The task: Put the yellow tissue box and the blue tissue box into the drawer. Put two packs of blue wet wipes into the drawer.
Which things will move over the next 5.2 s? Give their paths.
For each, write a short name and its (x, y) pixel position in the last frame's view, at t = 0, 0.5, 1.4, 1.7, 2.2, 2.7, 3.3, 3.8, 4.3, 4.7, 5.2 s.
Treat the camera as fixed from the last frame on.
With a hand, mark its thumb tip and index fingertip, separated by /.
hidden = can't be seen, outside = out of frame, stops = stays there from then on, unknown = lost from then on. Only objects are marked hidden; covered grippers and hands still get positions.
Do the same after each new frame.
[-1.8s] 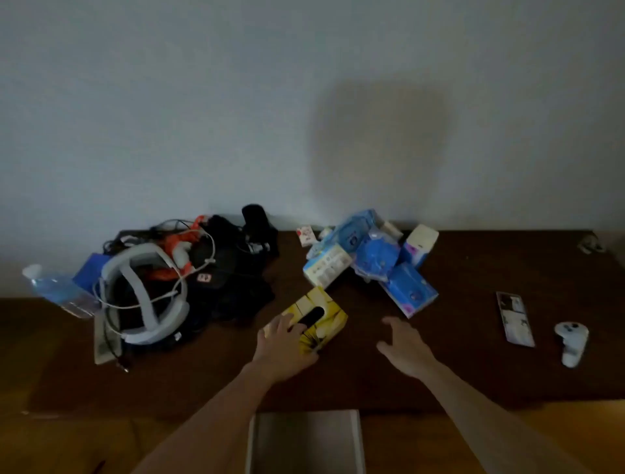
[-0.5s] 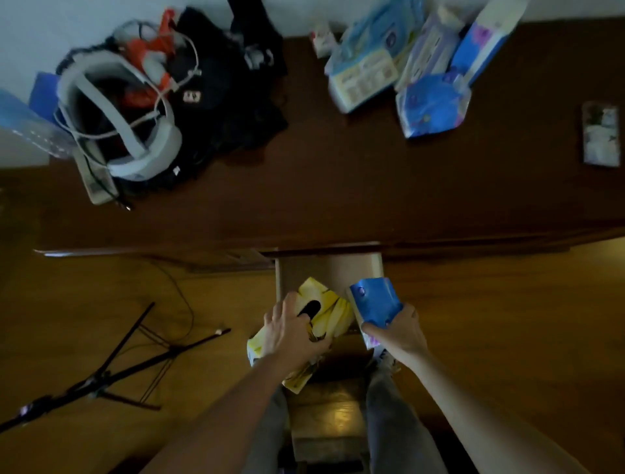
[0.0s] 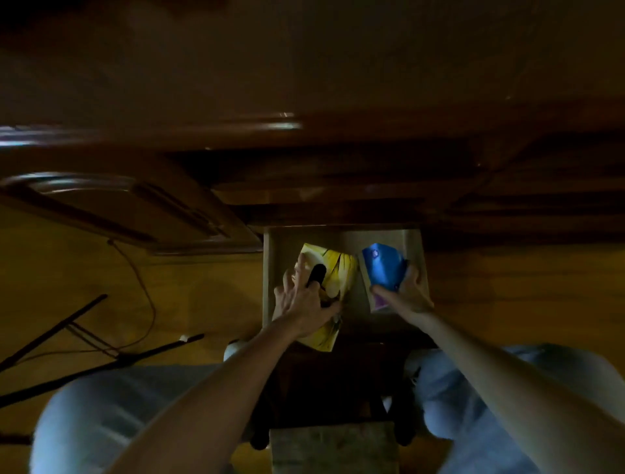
yellow tissue box: (318, 293) (313, 302) (294, 302) (295, 303) (296, 306) (295, 304) hidden hidden hidden (286, 311) (286, 311)
blue tissue pack: (385, 272) (369, 289) (366, 282) (363, 284) (338, 301) (330, 311) hidden hidden hidden (333, 313) (333, 313)
crumpled blue soft pack: outside outside outside outside outside outside outside outside outside (451, 28) (328, 264)
light blue and yellow wipes pack: outside outside outside outside outside outside outside outside outside (361, 99) (300, 281)
left hand: (340, 303)/(317, 292) (337, 299)/(312, 288) (319, 300)/(301, 306) (319, 302)/(293, 276) (314, 300)/(300, 264) (309, 301)/(299, 265) (250, 60)/(248, 26) outside outside (349, 181)/(325, 183) (311, 301)/(311, 293)
right hand: (367, 288)/(400, 259) (356, 301)/(379, 272) (356, 292)/(387, 270) (351, 295)/(383, 274) (336, 303)/(345, 273) (333, 313)/(335, 282) (413, 51)/outside outside outside (449, 139)/(458, 143) (342, 309)/(343, 308)

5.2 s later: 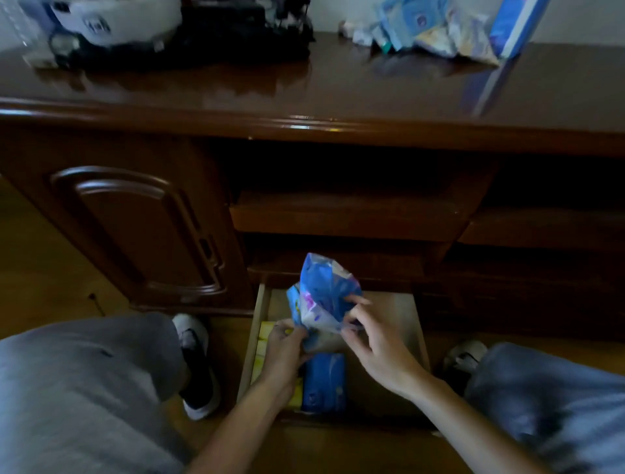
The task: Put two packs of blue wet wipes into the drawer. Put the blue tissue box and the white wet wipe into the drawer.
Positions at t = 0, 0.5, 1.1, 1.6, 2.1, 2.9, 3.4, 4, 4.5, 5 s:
crumpled blue soft pack: (327, 291) (311, 320) (304, 358) (310, 307) (291, 297) (281, 299) (282, 295) (284, 302) stops
left hand: (305, 332)/(307, 324) (306, 326)/(298, 303) (291, 309)/(279, 318) (271, 322)/(254, 302) (261, 335)/(259, 311) (271, 336)/(270, 311) (282, 317)/(270, 314) (284, 315)/(277, 297) (306, 114)/(310, 103) (385, 52)/(379, 46)
right hand: (341, 330)/(341, 328) (342, 332)/(336, 311) (299, 354)/(300, 336) (315, 313)/(317, 318) (303, 293)/(307, 295) (292, 307)/(304, 295) (294, 313)/(293, 321) (314, 310)/(316, 296) (428, 118)/(415, 115) (443, 47)/(445, 75)

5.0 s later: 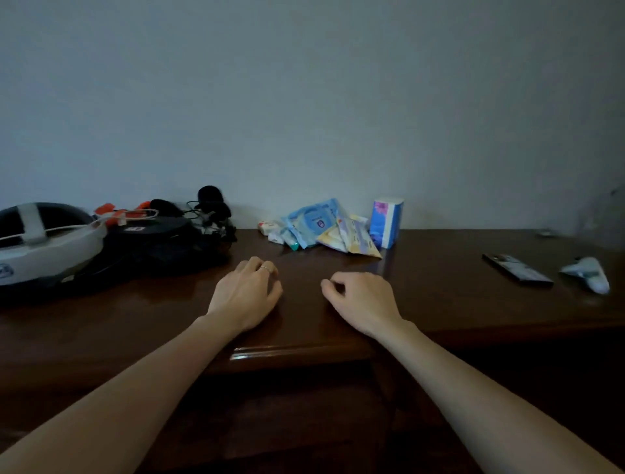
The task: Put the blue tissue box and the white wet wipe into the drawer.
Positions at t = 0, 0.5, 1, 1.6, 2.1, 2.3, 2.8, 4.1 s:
blue tissue pack with pink flower: (386, 223) (386, 223) (382, 229) (385, 309) outside outside outside outside
cream and lilac wipes pack: (359, 237) (359, 237) (357, 236) (329, 337) outside outside outside outside
left hand: (279, 280)/(275, 272) (358, 248)/(355, 228) (358, 251)/(351, 252) (308, 342)/(302, 354) (179, 460)/outside outside outside outside
right hand: (321, 279)/(330, 294) (369, 210)/(378, 189) (374, 215)/(380, 207) (369, 295)/(385, 273) (372, 431)/(377, 406) outside/(356, 462) outside outside

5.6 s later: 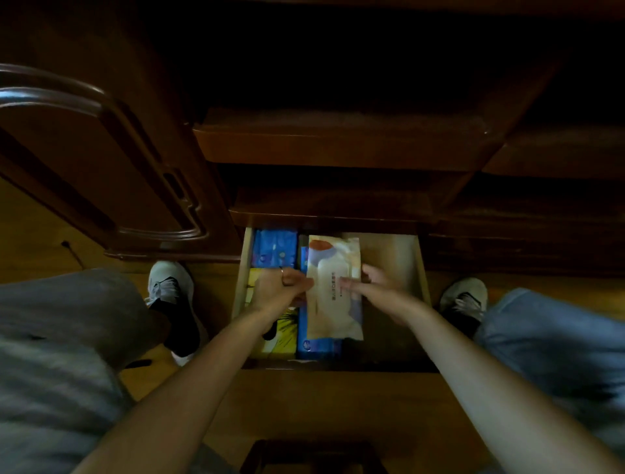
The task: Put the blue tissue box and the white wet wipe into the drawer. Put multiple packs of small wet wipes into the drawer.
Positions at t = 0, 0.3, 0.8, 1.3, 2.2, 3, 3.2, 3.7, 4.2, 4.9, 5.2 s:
cream and lilac wipes pack: (334, 287) (384, 303) (357, 323) (361, 320) hidden hidden hidden hidden hidden (359, 350) (359, 350)
cream and lilac wipes pack: outside outside outside outside outside outside outside outside outside (346, 269) (353, 291)
small teal and white wipes pack: outside outside outside outside outside outside outside outside (367, 54) (312, 239) (300, 280)
left hand: (308, 282)/(306, 282) (313, 299)/(310, 287) (307, 329)/(309, 297) (316, 324)/(317, 297) outside outside outside outside (344, 64)/outside (330, 286)/(330, 284) (318, 291)/(319, 281)
right hand: (338, 280)/(338, 272) (388, 294)/(391, 280) (362, 323)/(366, 313) (365, 311)/(374, 303) outside outside outside outside outside (342, 318)/(340, 298) (360, 286)/(365, 276)

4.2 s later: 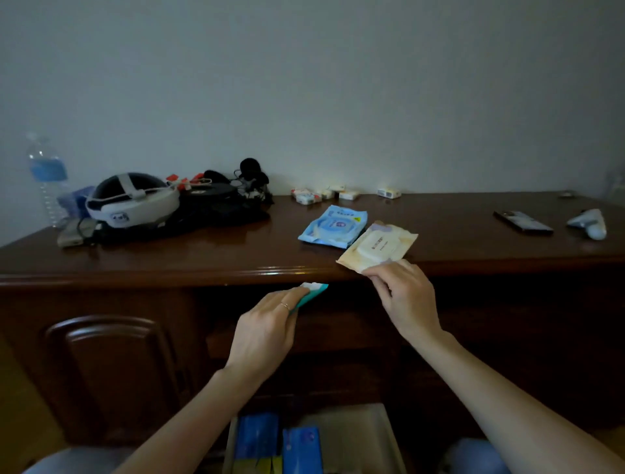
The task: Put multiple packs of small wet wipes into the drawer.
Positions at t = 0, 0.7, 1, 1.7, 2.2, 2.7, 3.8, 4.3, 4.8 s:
cream and lilac wipes pack: hidden outside outside hidden hidden hidden (310, 460) (287, 469) outside
cream and lilac wipes pack: (378, 247) (315, 434) (330, 464) outside outside outside (295, 430) (277, 446) (258, 463)
small teal and white wipes pack: (310, 293) (288, 413) (281, 455) (288, 468) outside outside (295, 418) (278, 435) (261, 450)
large light blue wipes pack: (334, 226) (334, 226) hidden hidden hidden hidden (324, 234) (281, 421) (351, 452)
left hand: (294, 312)/(306, 286) (307, 456)/(308, 457) (298, 467)/(299, 455) outside/(283, 449) outside/(336, 467) outside (297, 420)/(296, 425) (267, 438)/(279, 431) (257, 450)/(257, 450)
right hand: (374, 274)/(370, 272) outside/(315, 466) (336, 458)/(341, 447) outside (349, 469)/(346, 464) outside (308, 254)/(324, 247) (309, 405)/(309, 393) (378, 462)/(378, 443)

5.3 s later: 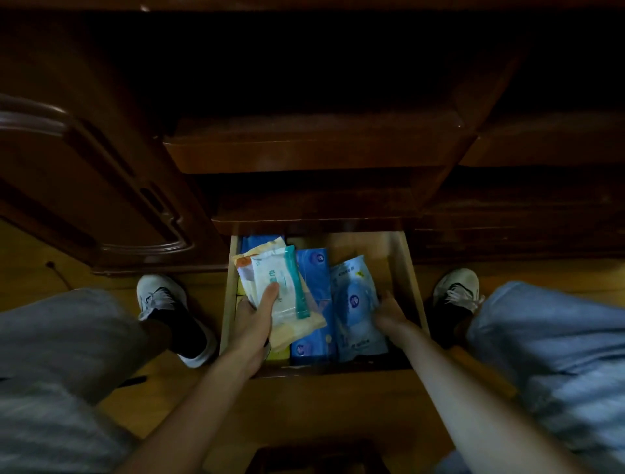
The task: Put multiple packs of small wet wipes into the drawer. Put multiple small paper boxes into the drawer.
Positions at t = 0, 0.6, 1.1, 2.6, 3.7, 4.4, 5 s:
cream and lilac wipes pack: (277, 295) (283, 299) (292, 306) (354, 311) (357, 310) (357, 310) hidden
small teal and white wipes pack: (281, 284) (288, 289) (303, 299) (353, 319) (357, 319) (357, 319) hidden
left hand: (279, 285)/(281, 284) (283, 286)/(285, 286) (302, 296)/(299, 291) (295, 309)/(297, 303) (290, 311)/(291, 307) (304, 279)/(301, 257) outside
right hand: (359, 308)/(369, 296) (359, 329)/(361, 317) (325, 286)/(320, 288) (355, 313)/(372, 304) (339, 288)/(349, 295) (355, 247)/(355, 234) outside

